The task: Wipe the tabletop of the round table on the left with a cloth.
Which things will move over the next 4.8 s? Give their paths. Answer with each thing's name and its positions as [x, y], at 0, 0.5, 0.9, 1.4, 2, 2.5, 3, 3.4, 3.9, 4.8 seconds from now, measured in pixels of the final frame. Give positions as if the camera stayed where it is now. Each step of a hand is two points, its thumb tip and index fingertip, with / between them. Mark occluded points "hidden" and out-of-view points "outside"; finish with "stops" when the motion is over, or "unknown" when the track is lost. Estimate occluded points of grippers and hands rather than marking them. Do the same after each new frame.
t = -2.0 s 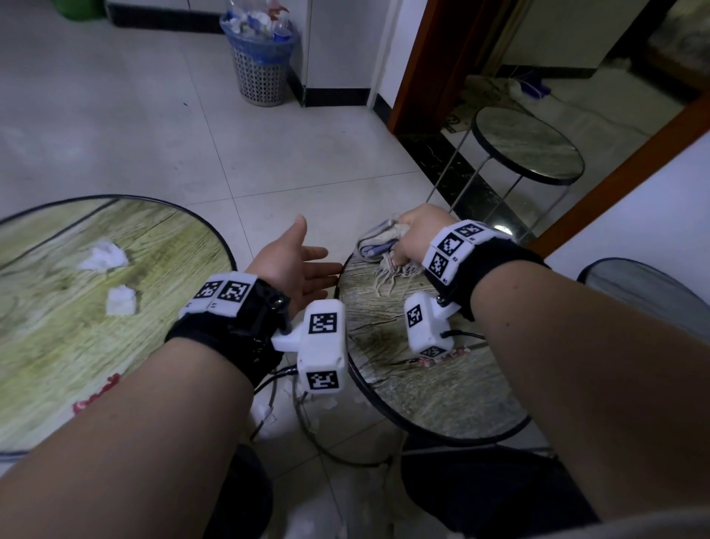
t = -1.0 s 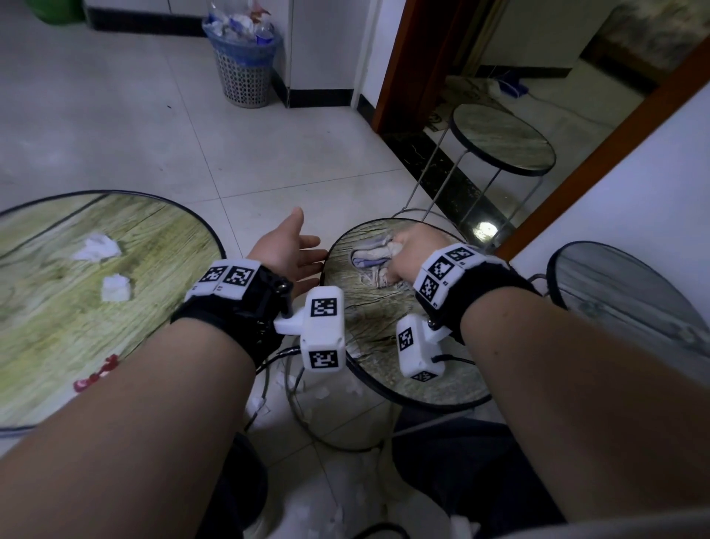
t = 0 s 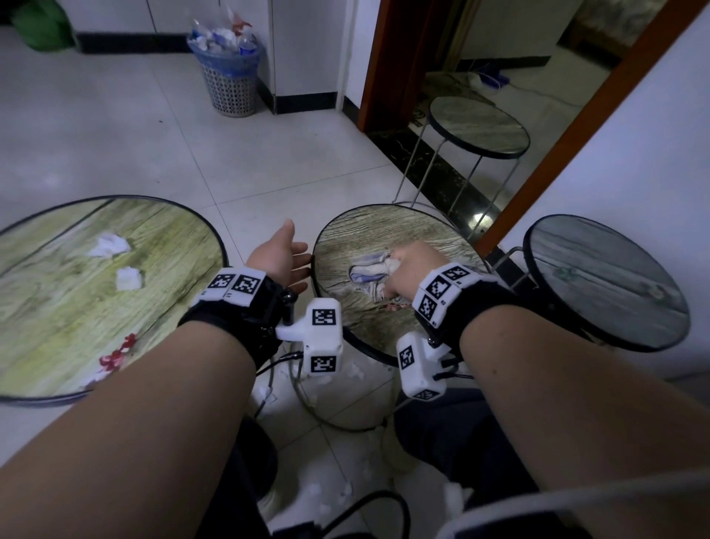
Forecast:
frayed white and blue cloth: [372, 272] [378, 290] [384, 306] [389, 325] [405, 332] [424, 323] [408, 306] [393, 283] [383, 265] [364, 229]
left hand: [291, 221]/[312, 248] [292, 241]/[312, 267] [299, 259]/[315, 282] [325, 300]/[324, 304] [333, 320]/[326, 304] [338, 278]/[336, 283] [337, 258]/[318, 251] [329, 243]/[322, 245] [333, 234]/[332, 244] [317, 221]/[322, 228]
right hand: [385, 293]/[394, 284] [389, 313]/[399, 306] [395, 328]/[404, 323] [400, 350]/[418, 340] [418, 357]/[416, 333] [432, 353]/[439, 338] [417, 328]/[429, 301] [394, 304]/[405, 285] [385, 280]/[396, 276] [360, 239]/[372, 242]

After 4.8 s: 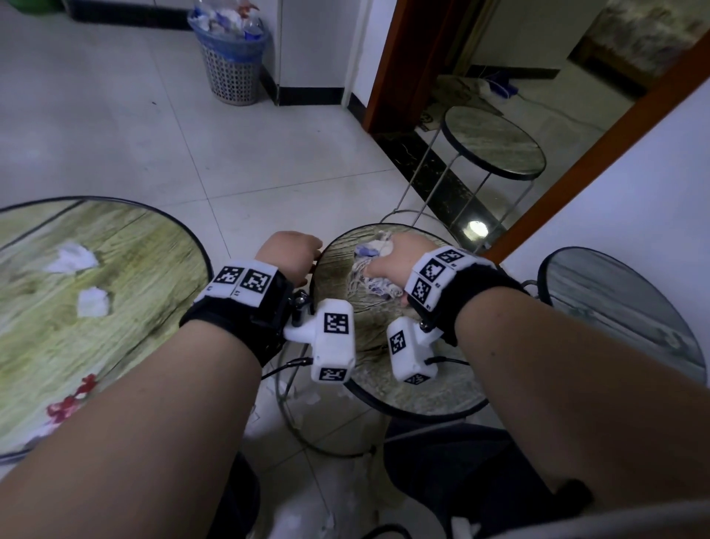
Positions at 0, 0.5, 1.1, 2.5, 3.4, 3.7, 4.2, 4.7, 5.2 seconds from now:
frayed white and blue cloth: [373, 257] [365, 240] [365, 226] [393, 251] [410, 303] [415, 322] [425, 347] [432, 374] [442, 396]
left hand: [321, 245]/[325, 250] [319, 240]/[327, 248] [317, 241]/[332, 248] [331, 243]/[331, 248] [323, 280]/[313, 277] [328, 286]/[316, 316] [334, 327]/[326, 348] [337, 341]/[329, 355] [342, 346]/[342, 347]
right hand: [368, 269]/[380, 272] [363, 248]/[373, 250] [365, 235]/[370, 225] [396, 270]/[407, 264] [411, 327]/[422, 316] [417, 346]/[427, 333] [427, 372]/[432, 347] [433, 400]/[444, 383] [443, 426]/[451, 397]

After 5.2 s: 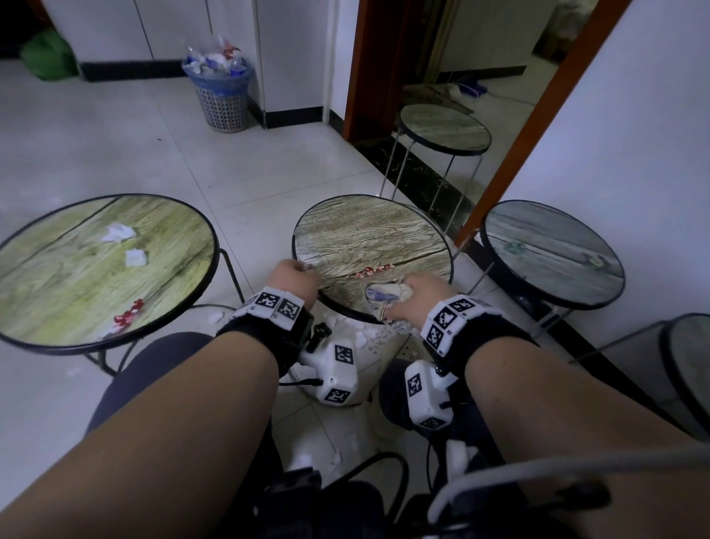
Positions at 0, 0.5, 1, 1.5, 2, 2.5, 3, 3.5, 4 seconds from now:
frayed white and blue cloth: [386, 296] [404, 287] [401, 278] [387, 263] [377, 245] [368, 233] [359, 220] [349, 207] [344, 196]
left hand: [311, 271]/[313, 274] [316, 264]/[323, 272] [310, 249]/[316, 255] [305, 224]/[309, 231] [305, 222]/[303, 234] [305, 207]/[306, 221] [296, 207]/[301, 208] [301, 203]/[300, 208] [304, 199]/[304, 199]
right hand: [386, 313]/[395, 299] [406, 302]/[414, 295] [401, 293]/[409, 284] [389, 273]/[397, 267] [378, 255]/[385, 252] [368, 241]/[379, 239] [356, 231]/[370, 230] [345, 216]/[358, 217] [341, 204]/[352, 197]

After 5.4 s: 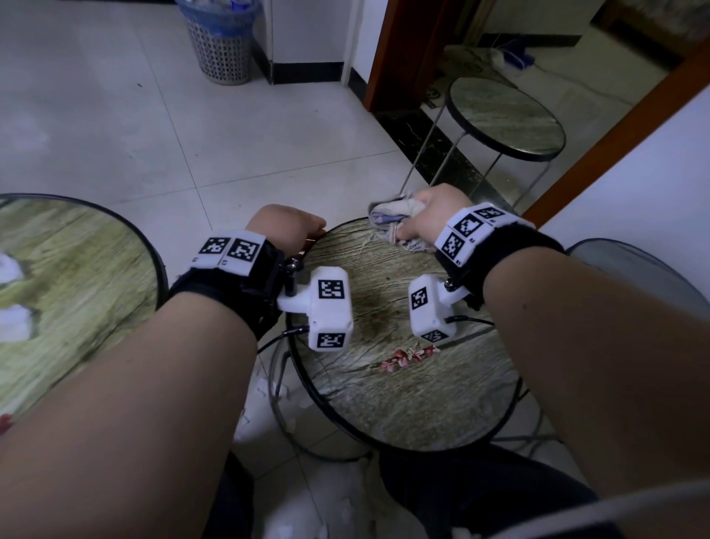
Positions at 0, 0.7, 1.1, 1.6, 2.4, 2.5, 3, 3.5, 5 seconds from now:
frayed white and blue cloth: [393, 214] [409, 261] [421, 288] [438, 327] [465, 380] [468, 389] [480, 411] [495, 381] [433, 285]
left hand: [321, 224]/[328, 227] [313, 241]/[316, 229] [303, 256]/[309, 254] [314, 274]/[307, 294] [356, 308]/[356, 291] [361, 314]/[360, 299] [386, 328]/[383, 316] [381, 329]/[381, 332] [343, 234]/[342, 251]
right hand: [397, 236]/[404, 230] [416, 281]/[424, 271] [431, 314]/[437, 307] [442, 358]/[455, 313] [466, 418]/[478, 398] [471, 425]/[481, 402] [477, 445]/[490, 430] [506, 410]/[507, 385] [423, 304]/[439, 299]

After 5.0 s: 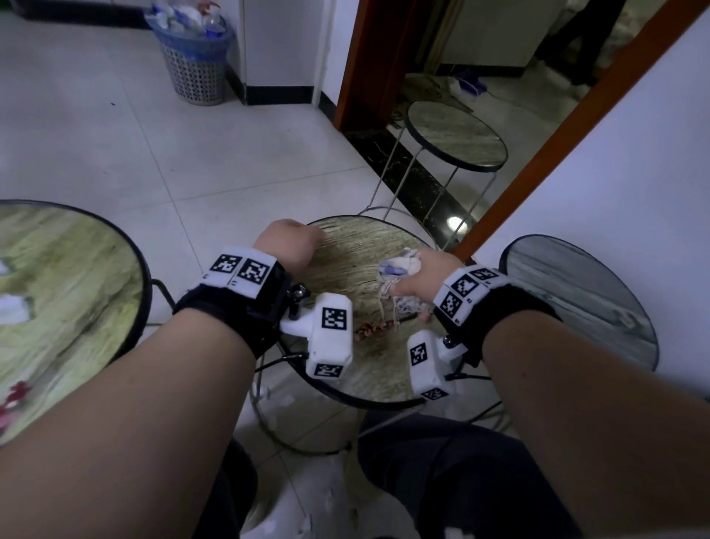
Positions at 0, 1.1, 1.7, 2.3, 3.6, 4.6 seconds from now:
frayed white and blue cloth: [397, 273] [372, 231] [370, 214] [375, 216] [411, 276] [440, 332]
left hand: [318, 230]/[318, 245] [302, 219]/[302, 230] [303, 220]/[304, 233] [310, 220]/[308, 236] [329, 238]/[328, 248] [367, 287]/[362, 300]
right hand: [389, 290]/[403, 285] [362, 242]/[371, 231] [364, 223]/[370, 216] [381, 228]/[383, 221] [411, 295]/[420, 273] [441, 356]/[455, 336]

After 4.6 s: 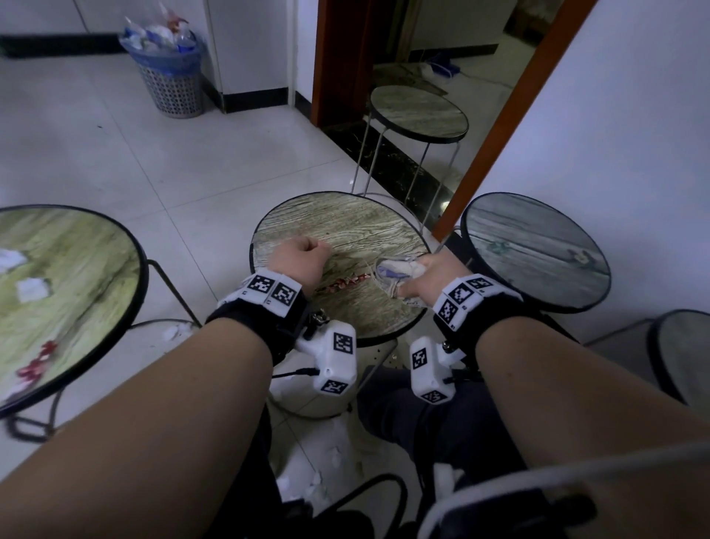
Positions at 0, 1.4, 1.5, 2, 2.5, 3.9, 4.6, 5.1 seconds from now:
frayed white and blue cloth: [397, 273] [412, 268] [411, 265] [395, 240] [381, 220] [353, 191] [385, 204] [404, 226]
left hand: [329, 242]/[327, 254] [327, 238]/[325, 251] [322, 226]/[321, 240] [316, 218]/[312, 226] [303, 200]/[304, 208] [304, 200]/[305, 207] [312, 197]/[309, 210] [318, 202]/[314, 218]
right hand: [398, 291]/[412, 277] [410, 284]/[421, 259] [406, 281]/[420, 260] [386, 254]/[405, 253] [374, 232]/[390, 229] [355, 201]/[356, 188] [379, 219]/[387, 210] [396, 244]/[407, 230]

